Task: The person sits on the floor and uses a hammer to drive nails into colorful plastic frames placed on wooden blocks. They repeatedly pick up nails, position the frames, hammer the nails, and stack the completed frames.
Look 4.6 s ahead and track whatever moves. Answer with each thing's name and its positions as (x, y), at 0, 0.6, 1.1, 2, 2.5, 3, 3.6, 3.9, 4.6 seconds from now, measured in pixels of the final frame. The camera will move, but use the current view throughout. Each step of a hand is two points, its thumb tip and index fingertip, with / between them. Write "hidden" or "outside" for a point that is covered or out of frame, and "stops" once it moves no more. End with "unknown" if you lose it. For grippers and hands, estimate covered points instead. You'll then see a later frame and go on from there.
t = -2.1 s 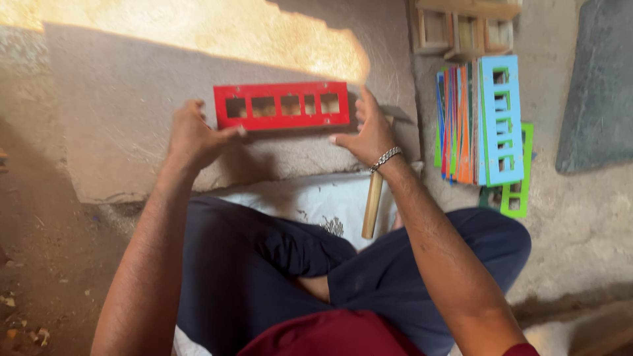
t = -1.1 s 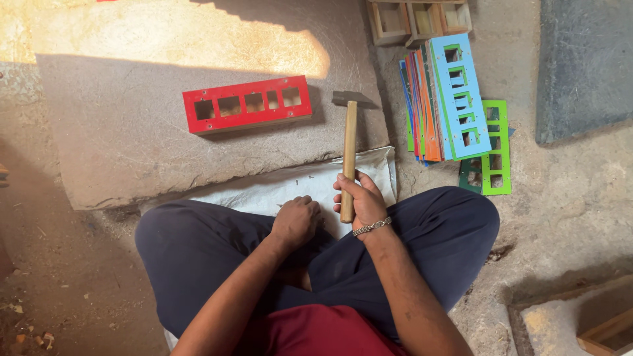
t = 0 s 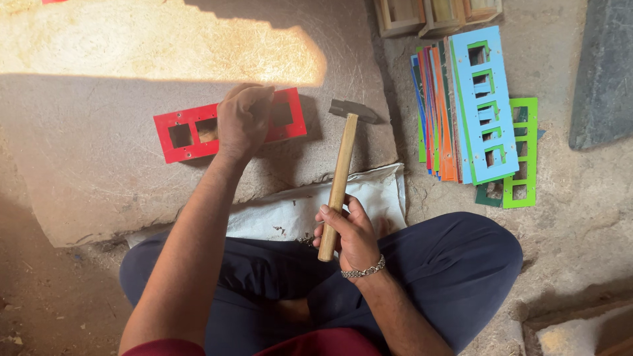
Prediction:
hammer with light wooden handle: (341, 178) (353, 175) (328, 146) (325, 144) (332, 138) (332, 145) (527, 130) (332, 127) (323, 144)
left hand: (269, 95)/(270, 92) (283, 97)/(282, 101) (283, 97)/(282, 83) (288, 96)/(262, 63) (288, 97)/(260, 64) (286, 96)/(257, 60) (272, 100)/(260, 68) (276, 95)/(263, 76) (275, 95)/(264, 76)
right hand: (325, 207)/(327, 200) (343, 199)/(357, 171) (329, 187)/(342, 150) (331, 184)/(340, 149) (334, 184)/(344, 149) (335, 187)/(346, 153) (421, 179)/(481, 147) (341, 165)/(355, 134) (336, 177)/(345, 145)

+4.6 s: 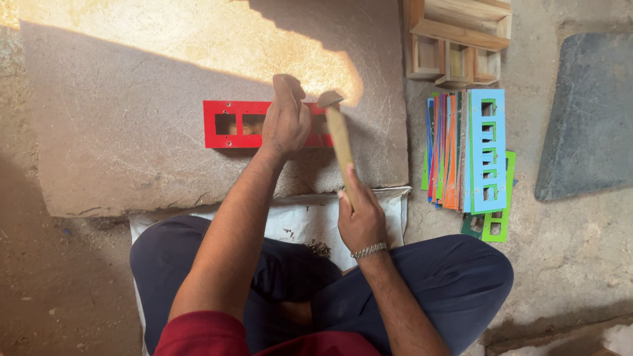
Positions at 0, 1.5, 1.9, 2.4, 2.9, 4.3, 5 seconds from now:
wooden box with red cut-out plate: (272, 126) (296, 128) stops
hammer with light wooden handle: (343, 156) (369, 177) (370, 177) (370, 180) (373, 183) (336, 174) (308, 149)
left hand: (299, 103)/(293, 85) (285, 176)/(279, 146) (320, 239)/(316, 230) (327, 236)/(317, 230) (267, 142)/(268, 136) (259, 104)/(256, 107) (259, 103)/(240, 82)
right hand: (346, 189)/(361, 161) (360, 190)/(369, 170) (361, 190)/(369, 170) (362, 191)/(371, 172) (365, 192)/(374, 172) (331, 218)/(348, 184) (314, 189)/(318, 155)

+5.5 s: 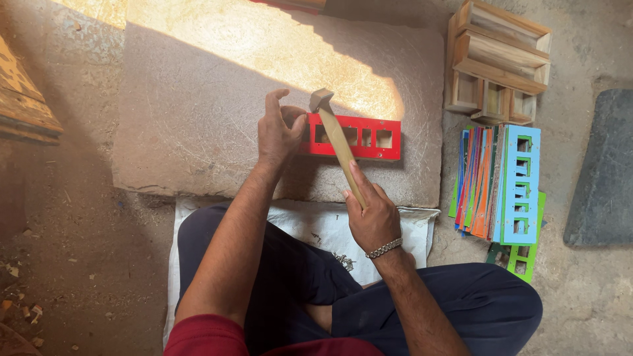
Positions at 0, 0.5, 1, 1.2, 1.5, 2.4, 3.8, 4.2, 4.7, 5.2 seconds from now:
hammer with light wooden handle: (343, 154) (345, 154) (340, 156) (347, 151) (539, 100) (374, 181) (339, 155) (337, 155) (344, 153) (345, 150)
left hand: (302, 115)/(287, 94) (302, 116)/(284, 92) (303, 115)/(285, 90) (300, 116)/(282, 90) (297, 115)/(282, 90) (303, 115)/(299, 119) (303, 116)/(293, 94) (302, 117)/(290, 92) (302, 117)/(287, 91) (303, 116)/(280, 85)
right hand: (346, 195)/(353, 161) (346, 195)/(354, 162) (344, 197)/(351, 164) (348, 190)/(361, 155) (427, 183)/(494, 154) (361, 225)/(382, 197) (344, 196)/(350, 163) (344, 197)/(349, 163) (347, 195)/(354, 161) (347, 193)/(356, 158)

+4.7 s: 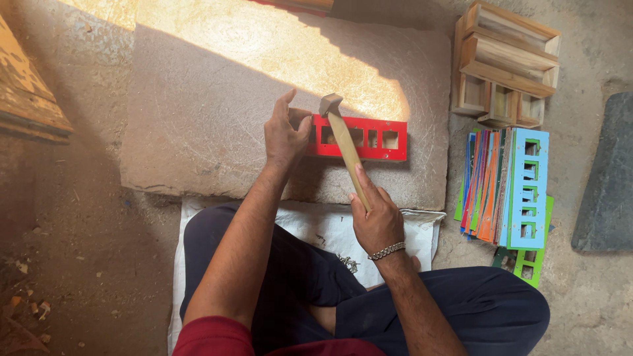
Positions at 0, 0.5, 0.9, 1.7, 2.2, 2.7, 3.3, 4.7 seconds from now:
wooden box with red cut-out plate: (348, 137) (348, 137) (348, 137) (349, 134) (345, 133) (315, 138) (338, 139) (289, 140)
hammer with light wooden handle: (349, 155) (350, 152) (343, 147) (359, 132) (404, 212) (395, 220) (386, 218) (379, 197)
left hand: (308, 118)/(293, 93) (308, 118)/(286, 86) (296, 117)/(282, 92) (295, 119)/(287, 100) (324, 150)/(329, 102) (347, 212)/(334, 171) (331, 164)/(326, 119) (304, 149)/(292, 122)
right hand: (352, 197)/(359, 163) (352, 195)/(361, 160) (348, 195)/(356, 164) (358, 185)/(373, 156) (384, 245)/(410, 220) (383, 232)/(402, 213) (373, 227)/(391, 208) (369, 207)/(386, 188)

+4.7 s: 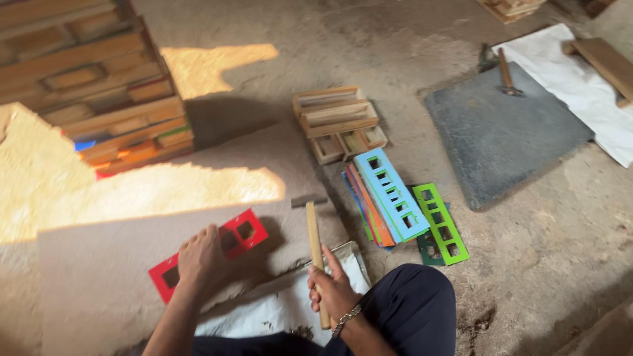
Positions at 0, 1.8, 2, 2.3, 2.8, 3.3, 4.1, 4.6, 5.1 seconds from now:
hammer with light wooden handle: (316, 257) (285, 266) (298, 262) (297, 273) (298, 271) (316, 270) (319, 269) (320, 274) (323, 275)
left hand: (236, 252)/(215, 236) (280, 292)/(276, 286) unknown
right hand: (310, 271)/(321, 246) (267, 281)/(274, 281) (281, 282)/(286, 284) (284, 288)/(288, 291) (284, 285)/(290, 286) (305, 282)/(308, 279) (308, 283)/(311, 279) (309, 290)/(311, 284) (312, 293)/(314, 286)

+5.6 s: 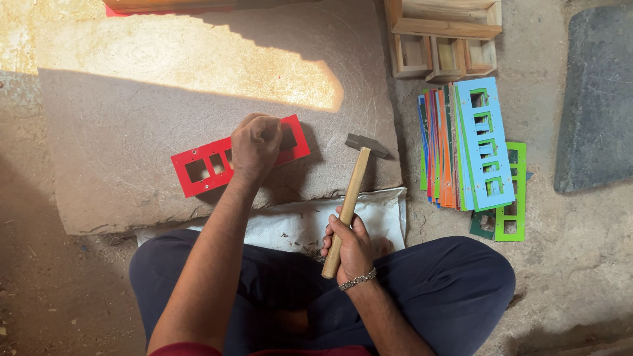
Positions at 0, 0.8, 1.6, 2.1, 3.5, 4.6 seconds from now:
hammer with light wooden handle: (348, 205) (350, 203) (336, 168) (351, 183) (340, 167) (333, 168)
left hand: (278, 126)/(276, 125) (277, 125)/(276, 126) (286, 123)/(265, 93) (310, 166)/(267, 142) (275, 241)/(272, 239) (327, 258)/(316, 250)
right hand: (332, 218)/(335, 209) (339, 214)/(339, 209) (334, 205)/(349, 167) (340, 195)/(358, 171) (330, 180)/(342, 156) (322, 179)/(337, 155)

